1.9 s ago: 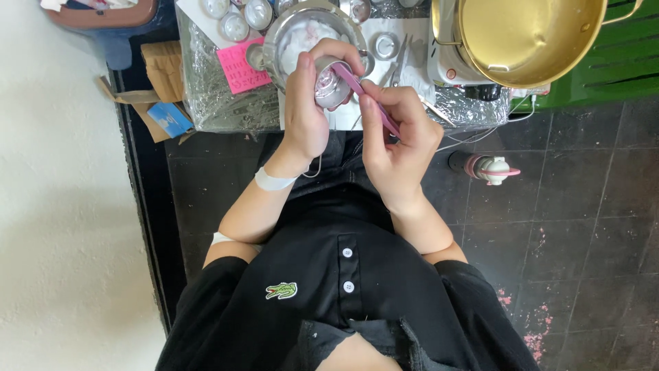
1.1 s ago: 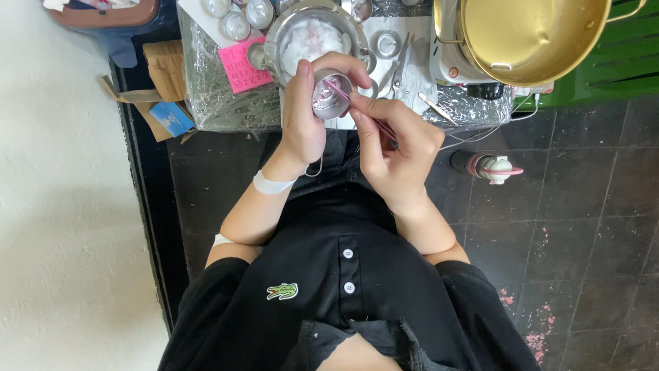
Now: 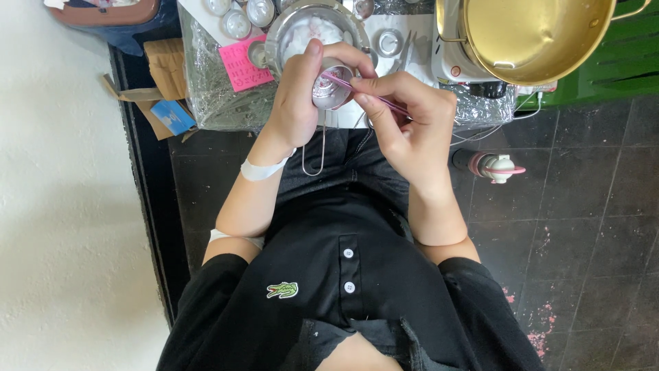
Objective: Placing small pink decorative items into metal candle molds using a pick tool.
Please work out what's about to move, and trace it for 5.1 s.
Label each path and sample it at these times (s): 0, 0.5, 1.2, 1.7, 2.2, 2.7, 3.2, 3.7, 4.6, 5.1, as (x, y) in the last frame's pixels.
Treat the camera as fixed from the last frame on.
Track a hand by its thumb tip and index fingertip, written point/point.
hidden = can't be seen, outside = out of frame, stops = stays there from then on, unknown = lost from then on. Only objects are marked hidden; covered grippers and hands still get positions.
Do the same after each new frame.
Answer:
pink tweezers: (367, 95) (372, 94) (349, 83) (330, 79) (329, 80) (366, 101) (359, 85) (352, 73) (352, 83) (358, 82)
small metal candle tin with pink residue: (332, 86) (333, 83) (333, 77) (330, 74) (330, 73) (330, 68) (342, 47) (329, 50) (295, 53) (316, 67)
left hand: (308, 42)/(364, 75) (313, 35)/(367, 73) (312, 26)/(370, 68) (308, 29)/(365, 65) (306, 29)/(362, 66) (307, 23)/(360, 62) (322, 36)/(367, 16) (325, 40)/(348, 8) (273, 34)/(307, 42) (333, 51)/(336, 58)
right hand: (361, 91)/(361, 84) (363, 87)/(365, 81) (361, 87)/(359, 80) (347, 96)/(346, 88) (346, 97)/(346, 90) (353, 96)/(355, 89) (351, 85)/(354, 75) (355, 77)/(358, 65) (353, 83)/(353, 72) (357, 82)/(355, 71)

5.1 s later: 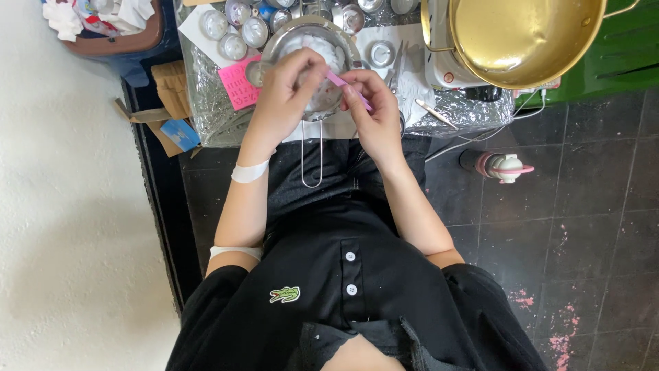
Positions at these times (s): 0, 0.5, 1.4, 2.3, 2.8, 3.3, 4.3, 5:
pink tweezers: (348, 89) (359, 83) (371, 112) (406, 87) (403, 71) (403, 71) (372, 159) (378, 145)
small metal candle tin with pink residue: (302, 78) (286, 76) outside hidden hidden hidden hidden hidden
small metal candle tin with white residue: hidden (363, 105) (363, 105) (363, 105) (363, 105) (366, 141) (317, 148) (319, 154)
left hand: (316, 62)/(321, 69) (318, 73)/(306, 71) outside (304, 92)/(306, 64) (317, 129)/(316, 115) (355, 138)/(365, 116) (292, 129)/(331, 132) (297, 132)/(334, 138)
right hand: (345, 90)/(341, 79) (359, 85)/(357, 75) (370, 115)/(372, 101) (401, 116)/(408, 94) (383, 96)/(390, 87) (374, 132)/(382, 133) (350, 170)/(361, 174) (353, 158)/(361, 154)

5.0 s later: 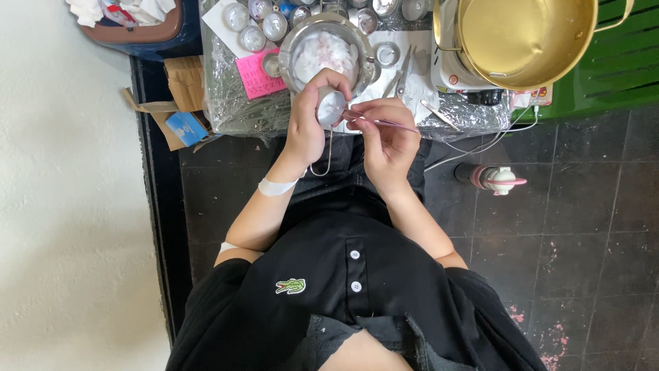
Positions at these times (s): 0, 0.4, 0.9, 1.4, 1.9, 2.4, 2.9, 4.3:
pink tweezers: (382, 123) (384, 125) (386, 132) (388, 104) (385, 123) (384, 129) (410, 125) (380, 109)
small metal candle tin with white residue: (329, 107) (331, 108) (333, 106) (343, 111) (343, 105) (342, 104) (329, 95) (346, 102)
left hand: (310, 82)/(344, 97) (310, 78)/(346, 102) (314, 75)/(350, 102) (319, 84)/(352, 97) (321, 79)/(356, 101) (320, 76)/(356, 99) (305, 69)/(342, 93) (329, 75)/(358, 84)
right hand: (361, 117)/(370, 111) (363, 118)/(371, 115) (366, 121)/(378, 120) (379, 106)/(387, 98) (371, 116)/(385, 117) (372, 121)/(387, 122) (417, 121)/(423, 117) (355, 94)/(380, 106)

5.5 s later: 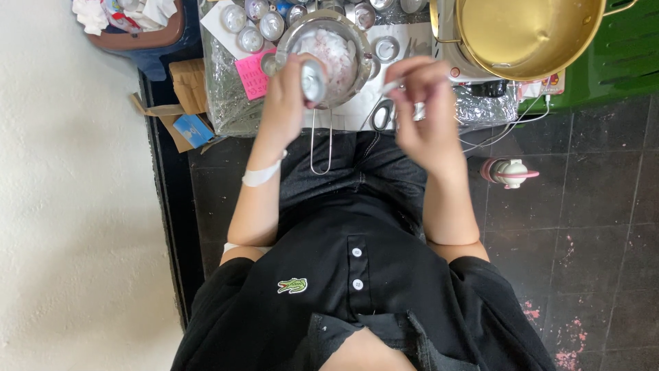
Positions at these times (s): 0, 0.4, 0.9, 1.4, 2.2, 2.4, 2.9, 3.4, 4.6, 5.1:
pink tweezers: hidden (461, 61) (415, 61) (412, 64) (389, 67) (379, 69) (379, 65) (382, 63) (384, 47) (398, 37)
small metal candle tin with white residue: (313, 82) (334, 97) (313, 90) (308, 92) (303, 92) (304, 92) (307, 95) (306, 93) (299, 81) (308, 78)
white wax piece with wick: (391, 87) (396, 60) (350, 72) (344, 73) (337, 75) (335, 76) (335, 79) (336, 75) (328, 64) hidden
left hand: (296, 61)/(326, 79) (318, 73)/(347, 91) (340, 79)/(341, 72) (342, 87)/(332, 73) (330, 84)/(328, 77) (330, 84)/(328, 79) (334, 93)/(333, 85) (332, 88)/(325, 80) (324, 74)/(315, 60) (327, 64)/(324, 46)
right hand: (392, 93)/(408, 93) (409, 62)/(442, 61) (359, 73)/(397, 66) (353, 76)/(395, 68) (343, 81)/(376, 71) (342, 81)/(370, 74) (345, 82)/(365, 75) (348, 76)/(370, 70) (343, 59)/(373, 57) unknown

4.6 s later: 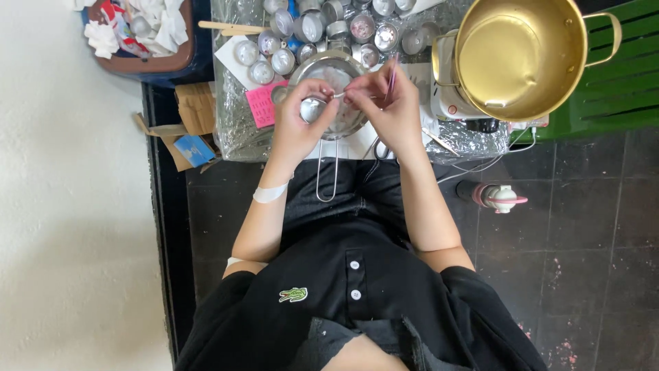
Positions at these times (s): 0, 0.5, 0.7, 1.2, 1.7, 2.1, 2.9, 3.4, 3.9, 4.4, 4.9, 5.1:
pink tweezers: (391, 82) (405, 75) (412, 72) (433, 61) (395, 140) (387, 145) (403, 131) (382, 148) (362, 165) (384, 149) (408, 147) (392, 159)
small metal candle tin with white residue: (313, 108) (322, 107) (316, 105) (325, 98) (341, 118) (340, 120) (344, 131) (348, 128) (343, 124) (342, 130) stops
left hand: (336, 103)/(328, 91) (340, 95)/(338, 79) (327, 88)/(332, 77) (301, 81)/(331, 65) (322, 110)/(356, 92) (321, 113)/(356, 94) (327, 118)/(362, 108) (335, 123)/(359, 97) (329, 127)/(346, 95) (319, 130)/(352, 101) stops

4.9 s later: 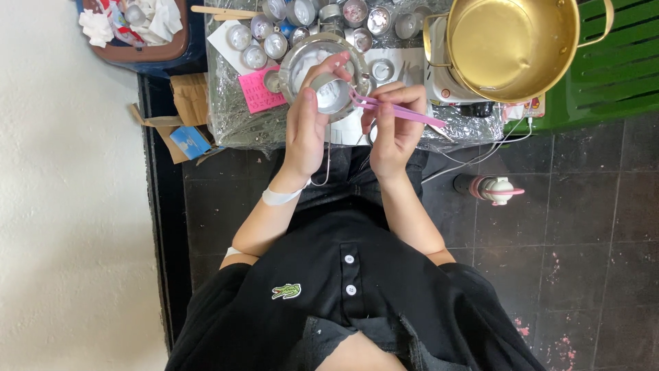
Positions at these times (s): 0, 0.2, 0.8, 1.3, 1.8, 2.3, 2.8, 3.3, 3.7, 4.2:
pink tweezers: (399, 111) (383, 124) (383, 108) (382, 88) (381, 103) (373, 99) (373, 100) (389, 90) (373, 74) (382, 62)
small metal candle tin with white residue: (329, 94) (332, 94) (333, 107) (334, 104) (332, 99) (333, 101) (333, 96) (325, 78) (315, 73) (314, 83)
left hand: (304, 89)/(339, 62) (306, 88)/(341, 61) (319, 90)/(356, 83) (323, 89)/(351, 81) (314, 78)/(357, 77) (324, 82)/(355, 75) (322, 78)/(355, 72) (315, 67)/(339, 53) (319, 65)/(325, 55) (341, 86)/(328, 75)
right hand: (383, 104)/(388, 101) (355, 113)/(366, 105) (350, 104)/(359, 95) (348, 93)/(351, 93) (346, 101)/(353, 91) (345, 99)/(352, 93) (345, 100)/(351, 98) (370, 86)/(373, 81) (361, 73)/(357, 70) (366, 69)/(355, 70)

